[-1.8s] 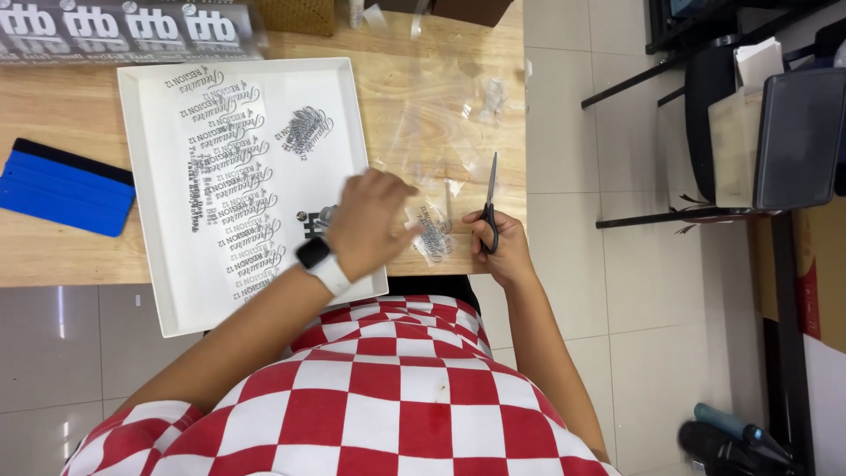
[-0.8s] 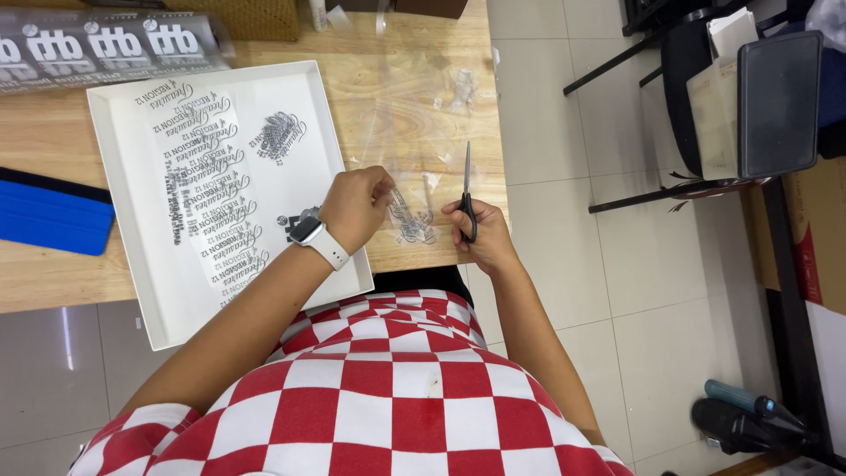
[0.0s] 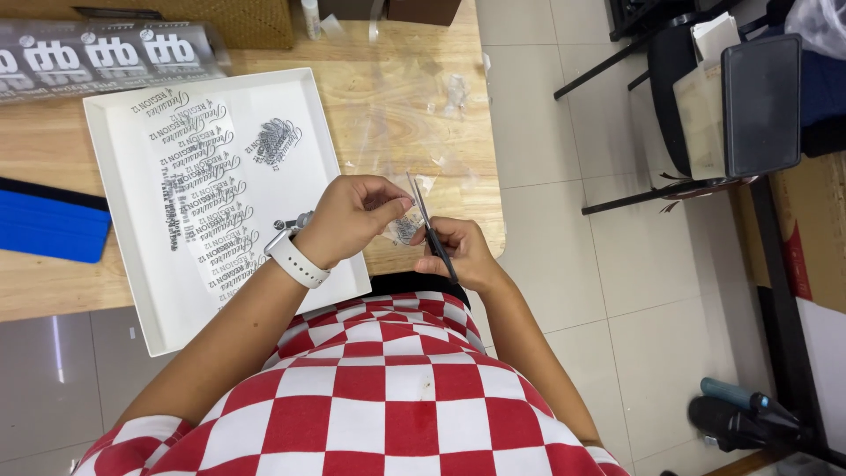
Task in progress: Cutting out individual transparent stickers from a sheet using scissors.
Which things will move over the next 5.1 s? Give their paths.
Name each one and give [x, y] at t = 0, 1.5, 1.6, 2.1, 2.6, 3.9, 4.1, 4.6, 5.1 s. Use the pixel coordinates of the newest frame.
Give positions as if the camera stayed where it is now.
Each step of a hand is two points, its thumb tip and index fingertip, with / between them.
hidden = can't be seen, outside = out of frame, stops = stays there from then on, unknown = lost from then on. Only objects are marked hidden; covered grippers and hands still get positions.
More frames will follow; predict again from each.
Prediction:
black-handled scissors: [430, 231] [441, 219] [437, 223] [428, 229] [428, 231] [435, 222] [433, 222] [432, 223] [427, 233]
clear sticker with black lettering: [407, 212] [393, 173] [390, 171] [398, 179] [401, 183] [407, 197] [407, 198] [402, 194] [397, 182]
left hand: [403, 205]/[409, 201] [400, 179]/[403, 171] [401, 183]/[403, 173] [403, 199]/[390, 160] [400, 199]/[392, 166] [417, 205]/[412, 189] [418, 206]/[411, 190] [413, 198]/[408, 182] [396, 185]/[382, 163]
right hand: [411, 267]/[415, 240] [421, 237]/[422, 232] [419, 250]/[417, 237] [416, 263]/[416, 243] [418, 269]/[418, 251] [438, 238]/[414, 241] [431, 234]/[411, 239] [420, 241]/[413, 238] [412, 258]/[408, 249]

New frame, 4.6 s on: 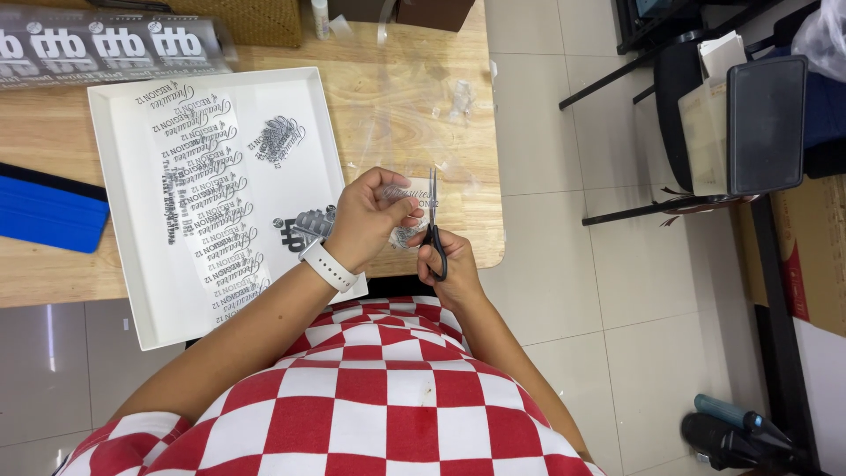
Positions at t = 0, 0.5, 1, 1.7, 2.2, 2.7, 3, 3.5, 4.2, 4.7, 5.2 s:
clear sticker with black lettering: [403, 197] [398, 185] [407, 191] [406, 192] [407, 191] [408, 192] [408, 192] [412, 199] [413, 212] [423, 208] [430, 185]
left hand: [414, 202]/[409, 185] [397, 188]/[385, 165] [406, 200]/[395, 171] [407, 198]/[395, 179] [400, 189]/[396, 173] [401, 191]/[398, 176] [399, 190]/[398, 176] [404, 197]/[402, 181] [410, 197]/[408, 184] [412, 193]/[409, 187] [417, 197]/[412, 194]
right hand: [419, 245]/[412, 242] [410, 262]/[407, 253] [410, 260]/[409, 249] [414, 256]/[411, 250] [410, 260]/[411, 251] [404, 262]/[407, 252] [403, 263]/[407, 251] [418, 261]/[410, 252] [414, 249]/[411, 247] [418, 246]/[410, 243] [422, 243]/[411, 242]

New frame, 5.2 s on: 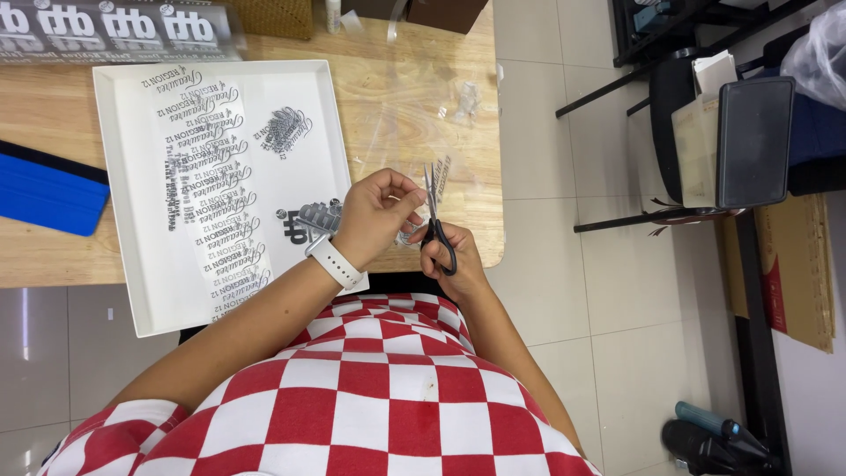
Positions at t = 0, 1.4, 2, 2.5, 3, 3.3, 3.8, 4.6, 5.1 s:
clear sticker with black lettering: [436, 182] [435, 179] [433, 177] [436, 172] [438, 181] [440, 186] [452, 185] [444, 207] [445, 212]
left hand: [423, 194]/[418, 191] [412, 189]/[418, 189] [417, 187]/[423, 188] [419, 185]/[425, 187] [415, 183]/[421, 185] [417, 189]/[423, 191] [431, 202]/[433, 199] stops
right hand: [426, 240]/[413, 239] [411, 253]/[414, 241] [414, 247]/[410, 235] [408, 242]/[407, 234] [416, 250]/[417, 234] [413, 247]/[413, 232] [411, 236]/[419, 232] [429, 259]/[428, 231] [418, 252]/[423, 231]

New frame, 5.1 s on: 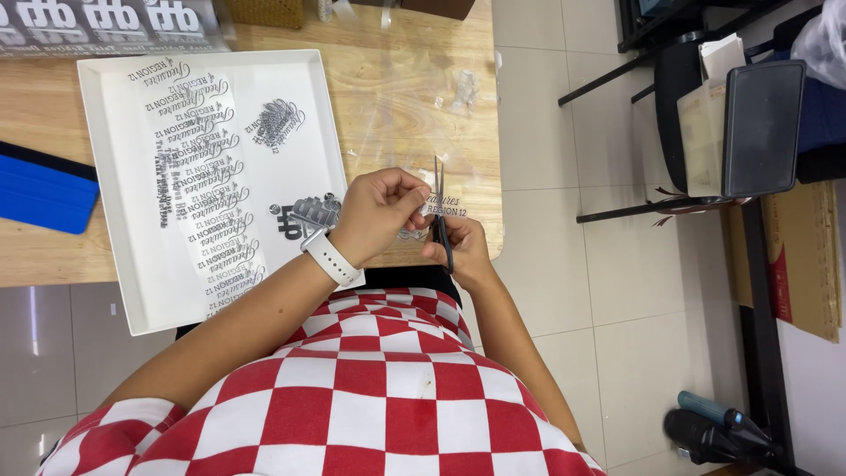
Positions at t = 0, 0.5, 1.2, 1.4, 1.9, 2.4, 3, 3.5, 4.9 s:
black-handled scissors: [440, 218] [441, 216] [436, 216] [435, 216] [442, 230] [432, 237] [430, 234] [432, 223] [434, 225]
clear sticker with black lettering: [442, 206] [442, 205] [438, 206] [434, 206] [423, 210] [410, 218] [409, 218] [417, 208] [416, 206]
left hand: [423, 194]/[428, 192] [422, 194]/[429, 189] [421, 191]/[424, 188] [417, 190]/[422, 182] [413, 189]/[426, 175] [407, 206]/[405, 176] [405, 203]/[404, 177] [416, 193]/[418, 191] [412, 198]/[418, 192]
right hand: [415, 247]/[421, 225] [416, 242]/[421, 226] [414, 243]/[418, 229] [412, 240]/[417, 229] [428, 257]/[419, 241] [417, 271]/[418, 251] [416, 270]/[418, 254] [408, 248]/[416, 241] [414, 251]/[418, 239]

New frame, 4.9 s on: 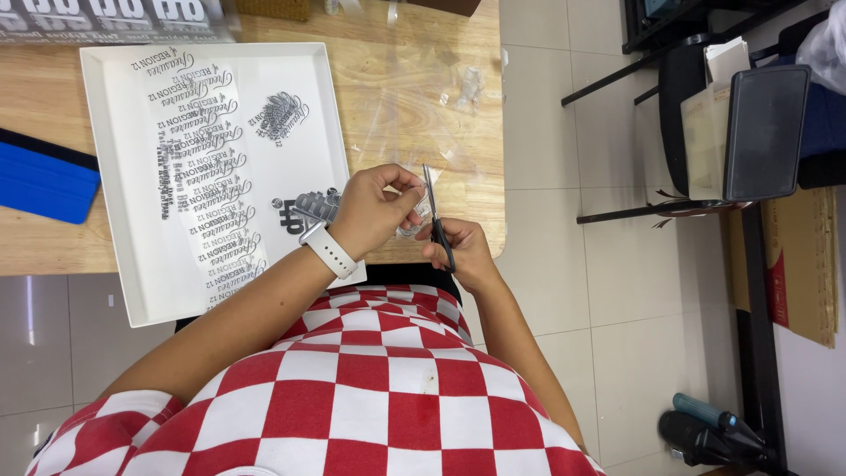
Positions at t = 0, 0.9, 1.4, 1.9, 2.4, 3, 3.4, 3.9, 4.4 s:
clear sticker with black lettering: [419, 202] [418, 209] [410, 199] [417, 206] [415, 207] [414, 207] [400, 185] [406, 180] [409, 178]
left hand: [416, 194]/[422, 188] [419, 197]/[424, 194] [413, 192]/[414, 181] [415, 204]/[418, 197] [416, 207]/[418, 200] [415, 207]/[418, 202] [411, 193]/[404, 172] [407, 173]/[404, 168] [404, 163]/[410, 162]
right hand: [416, 248]/[420, 236] [419, 250]/[421, 231] [414, 243]/[419, 233] [422, 253]/[420, 234] [421, 255]/[421, 234] [418, 258]/[422, 234] [416, 256]/[419, 240] [415, 259]/[416, 243] [415, 268]/[414, 248]

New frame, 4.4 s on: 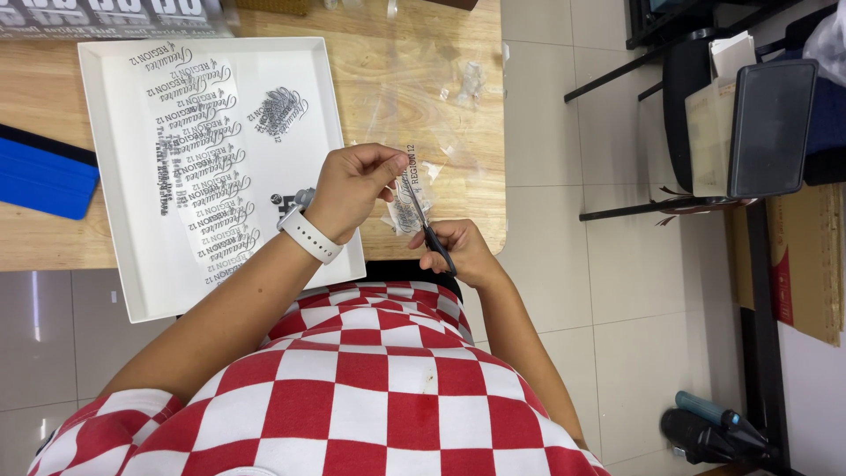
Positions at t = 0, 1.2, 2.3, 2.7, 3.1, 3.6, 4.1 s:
black-handled scissors: [427, 230] [434, 221] [430, 221] [439, 218] [455, 188] stops
clear sticker with black lettering: [408, 175] [418, 186] [417, 184] [417, 176] [414, 146] hidden hidden
left hand: [403, 159]/[410, 158] [418, 185]/[419, 175] [413, 181]/[417, 172] [414, 176]/[420, 168] [412, 147]/[418, 134] [345, 139]/[330, 106] [401, 224]/[407, 179]
right hand: [414, 265]/[414, 245] [430, 246]/[416, 239] [414, 246]/[412, 234] [421, 243]/[423, 232] [438, 202]/[439, 205] stops

